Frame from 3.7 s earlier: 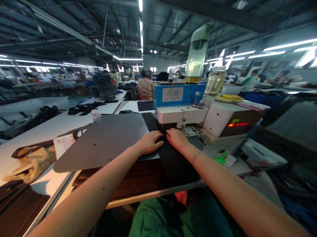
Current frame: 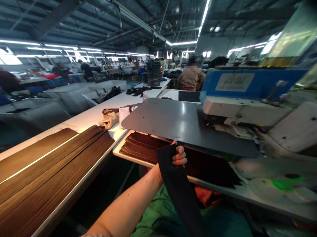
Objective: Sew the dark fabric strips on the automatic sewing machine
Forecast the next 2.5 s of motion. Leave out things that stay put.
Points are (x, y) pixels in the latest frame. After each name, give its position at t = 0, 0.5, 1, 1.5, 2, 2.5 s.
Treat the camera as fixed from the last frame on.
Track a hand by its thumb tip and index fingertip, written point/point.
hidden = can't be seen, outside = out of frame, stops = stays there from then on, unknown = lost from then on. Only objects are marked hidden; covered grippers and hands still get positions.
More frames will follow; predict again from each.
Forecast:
dark fabric strip: (182, 194) (181, 199) (185, 198) (192, 200) (212, 215) (201, 207)
left hand: (174, 140)/(180, 152) (186, 146)/(189, 160) unknown

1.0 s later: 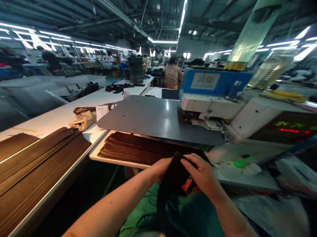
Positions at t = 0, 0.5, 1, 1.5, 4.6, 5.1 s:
dark fabric strip: (166, 191) (173, 192) (189, 201) (181, 196) (158, 152) (158, 152)
dark fabric strip: hidden hidden hidden hidden outside (95, 149)
right hand: (182, 160)/(179, 161) (188, 161)/(184, 158) (184, 169)/(180, 159) (187, 162)/(181, 159) unknown

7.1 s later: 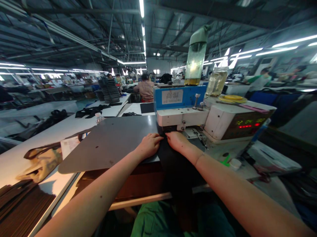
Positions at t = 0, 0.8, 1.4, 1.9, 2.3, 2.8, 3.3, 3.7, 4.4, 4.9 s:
dark fabric strip: (179, 174) (177, 172) (177, 169) (174, 162) (171, 157) (168, 149) (162, 137) (154, 126) (146, 120) (151, 139)
left hand: (159, 142)/(164, 138) (161, 141)/(163, 137) (162, 141)/(164, 137) (162, 142)/(164, 138) (162, 142)/(164, 138) (162, 142)/(164, 138) (163, 142)/(165, 138) (164, 144)/(164, 138) (151, 131)/(154, 129) (148, 167)/(150, 161)
right hand: (168, 137)/(165, 138) (167, 135)/(166, 135) (167, 136)/(166, 135) (167, 136)/(166, 137) (167, 136)/(167, 137) (168, 136)/(167, 137) (168, 135)/(167, 137) (168, 135)/(167, 137) (168, 135)/(167, 137) (171, 165)/(164, 168)

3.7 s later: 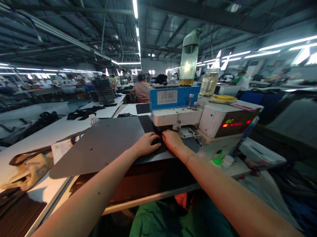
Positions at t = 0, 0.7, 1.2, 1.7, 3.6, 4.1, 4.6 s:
dark fabric strip: (150, 126) (142, 121) (146, 139) (140, 161) (144, 182) stops
dark fabric strip: hidden hidden hidden hidden hidden outside (148, 170)
left hand: (160, 144)/(161, 138) (147, 132)/(151, 130) (145, 167)/(147, 161) outside/(176, 230) outside unknown
right hand: (164, 135)/(163, 137) (164, 135)/(163, 137) (167, 164)/(161, 168) outside unknown

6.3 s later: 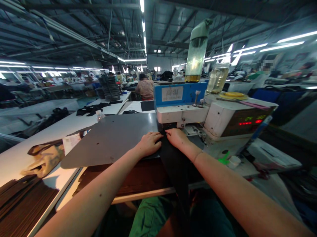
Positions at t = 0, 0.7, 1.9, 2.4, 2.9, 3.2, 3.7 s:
dark fabric strip: (177, 170) (177, 168) (175, 163) (171, 157) (167, 147) (163, 139) (154, 125)

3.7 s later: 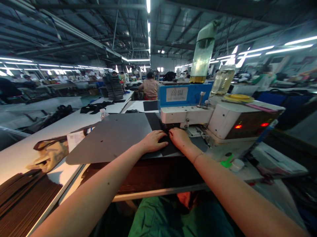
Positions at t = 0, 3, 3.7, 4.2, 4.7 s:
dark fabric strip: (157, 125) (151, 179) stops
dark fabric strip: hidden hidden hidden (143, 178) (181, 183)

